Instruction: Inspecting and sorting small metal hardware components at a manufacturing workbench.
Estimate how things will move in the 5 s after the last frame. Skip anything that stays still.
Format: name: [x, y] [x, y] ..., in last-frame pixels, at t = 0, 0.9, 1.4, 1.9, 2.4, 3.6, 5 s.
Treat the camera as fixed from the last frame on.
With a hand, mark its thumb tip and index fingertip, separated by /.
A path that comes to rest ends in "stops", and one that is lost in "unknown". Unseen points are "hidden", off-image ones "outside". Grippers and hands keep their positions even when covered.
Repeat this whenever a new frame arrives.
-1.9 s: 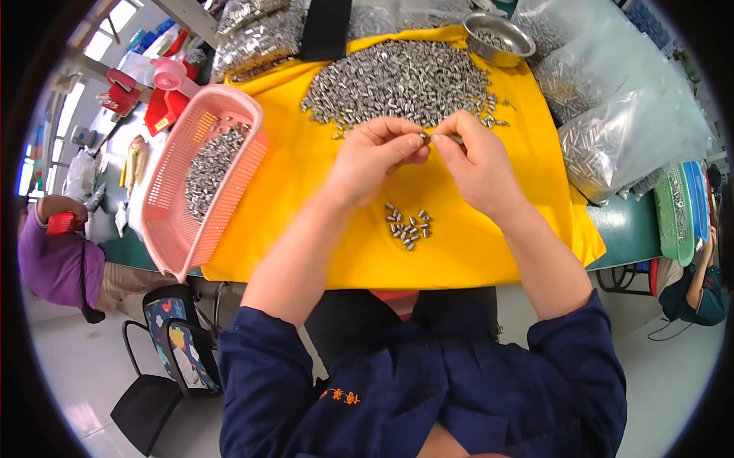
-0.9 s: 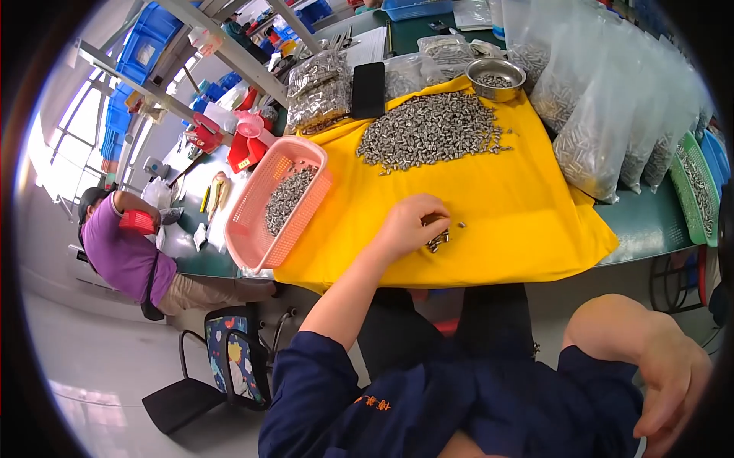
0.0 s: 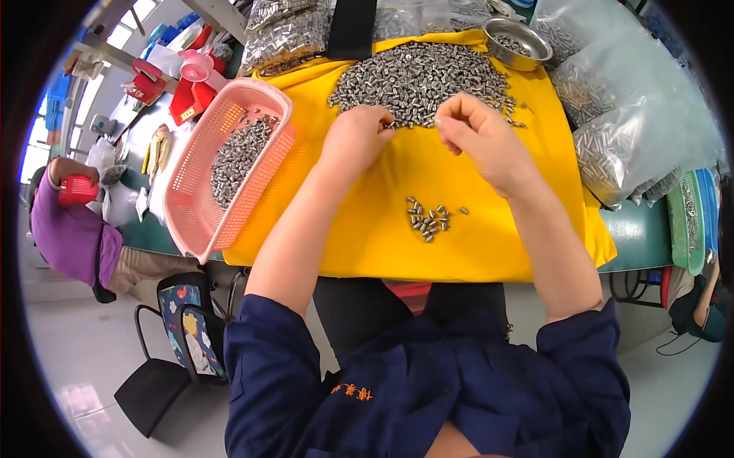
small silver metal cylinder: [389, 125] [412, 123] [428, 131] [431, 135] [434, 131] [437, 133] [433, 138]
left hand: [387, 132]/[384, 120] [402, 123]/[400, 120] [427, 140]/[427, 128] [430, 141]/[432, 130] [429, 136]/[430, 128] [429, 133]/[433, 128] [425, 140]/[429, 132]
right hand: [442, 116]/[441, 122] [447, 132]/[450, 132] [449, 135]/[454, 135] [449, 137]/[454, 137] [451, 133]/[456, 132] [452, 134]/[455, 133] [449, 140]/[451, 137]

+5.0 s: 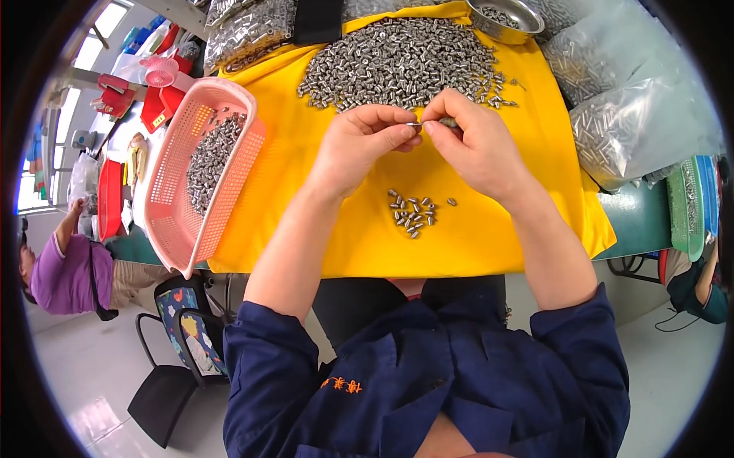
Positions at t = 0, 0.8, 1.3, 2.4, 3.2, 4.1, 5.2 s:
thin metal pin gauge with greenish handle: [444, 123] [447, 121] [443, 122] [456, 112] [446, 123] [447, 120] [469, 108]
small silver metal cylinder: [414, 125] [391, 117] [411, 124] [402, 189] stops
small silver metal cylinder: hidden hidden hidden hidden [416, 129] [403, 117] hidden
left hand: [406, 128]/[410, 117] [394, 122]/[396, 112] [396, 121]/[407, 111] [375, 125]/[373, 121] [406, 128]/[410, 116] [398, 122]/[404, 112] [406, 176]/[410, 166]
right hand: [431, 126]/[434, 123] [436, 125]/[442, 123] [433, 125]/[435, 122] [442, 114]/[444, 111] [434, 126]/[438, 124] [436, 121]/[440, 119] [456, 109]/[458, 105]

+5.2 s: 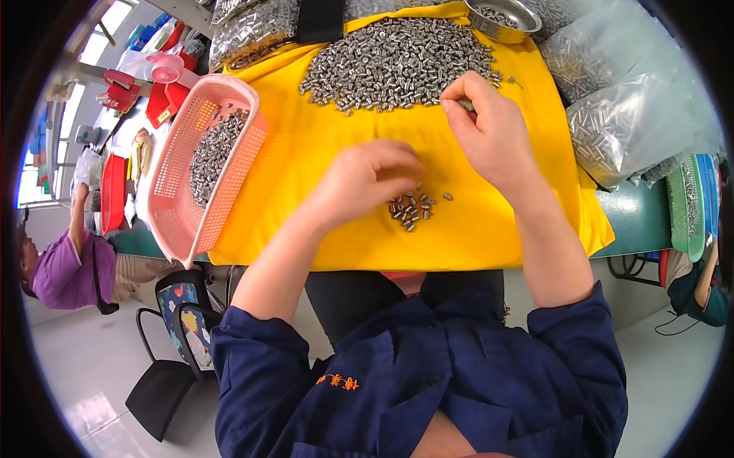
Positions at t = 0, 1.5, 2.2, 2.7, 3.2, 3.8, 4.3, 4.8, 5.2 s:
thin metal pin gauge with greenish handle: [464, 104] [448, 113] [440, 118] [452, 108] [446, 114] [467, 95] [462, 99] [455, 111] [445, 116]
small silver metal cylinder: hidden [417, 115] [418, 117] [414, 114] [418, 115] [433, 157] [442, 188] stops
small silver metal cylinder: hidden hidden hidden hidden hidden hidden [387, 107] [408, 109] [416, 118]
left hand: [403, 171]/[408, 161] [404, 108]/[410, 108] [415, 118]/[416, 112] [409, 115]/[415, 105] [407, 115]/[414, 105] [410, 143]/[414, 131] [383, 111]/[381, 100] [400, 117]/[399, 109] [411, 123]/[411, 111]
right hand: [452, 105]/[454, 101] [433, 114]/[435, 111] [434, 119]/[437, 118] [440, 110]/[443, 108] [435, 115]/[437, 115] [450, 97]/[452, 95] [446, 99]/[448, 96] [439, 109]/[441, 107] [432, 120]/[434, 118]

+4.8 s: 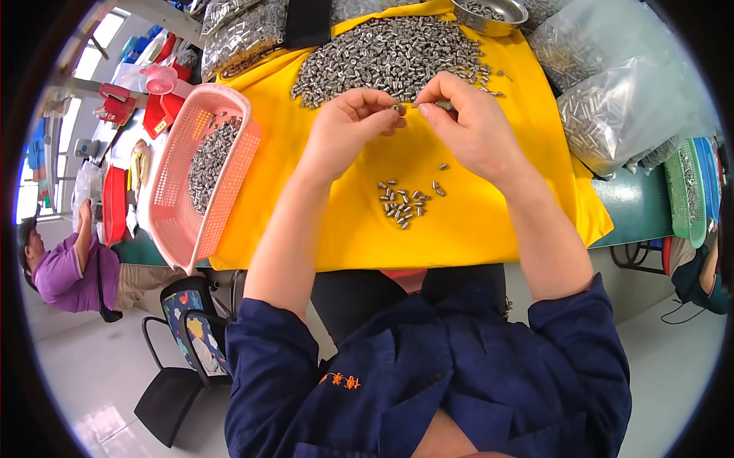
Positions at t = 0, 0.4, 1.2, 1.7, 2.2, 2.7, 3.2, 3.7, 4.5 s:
thin metal pin gauge with greenish handle: [443, 108] [432, 114] [438, 106] [435, 111] [436, 111] [457, 84] [456, 87] [456, 93] [434, 114]
small silver metal cylinder: hidden hidden hidden hidden hidden hidden [394, 106] [400, 109] [412, 117]
left hand: [390, 117]/[389, 109] [400, 122]/[400, 110] [396, 116]/[402, 105] [393, 115]/[400, 106] [391, 116]/[393, 111] [448, 171]/[447, 164] [400, 112]/[396, 102] [403, 135]/[402, 126] [402, 117]/[406, 108]
right hand: [427, 106]/[429, 104] [420, 118]/[422, 116] [427, 109]/[429, 106] [421, 114]/[423, 113] [426, 110]/[430, 107] [441, 83]/[443, 80] [443, 90]/[443, 84] [441, 93]/[443, 90] [425, 116]/[429, 114]

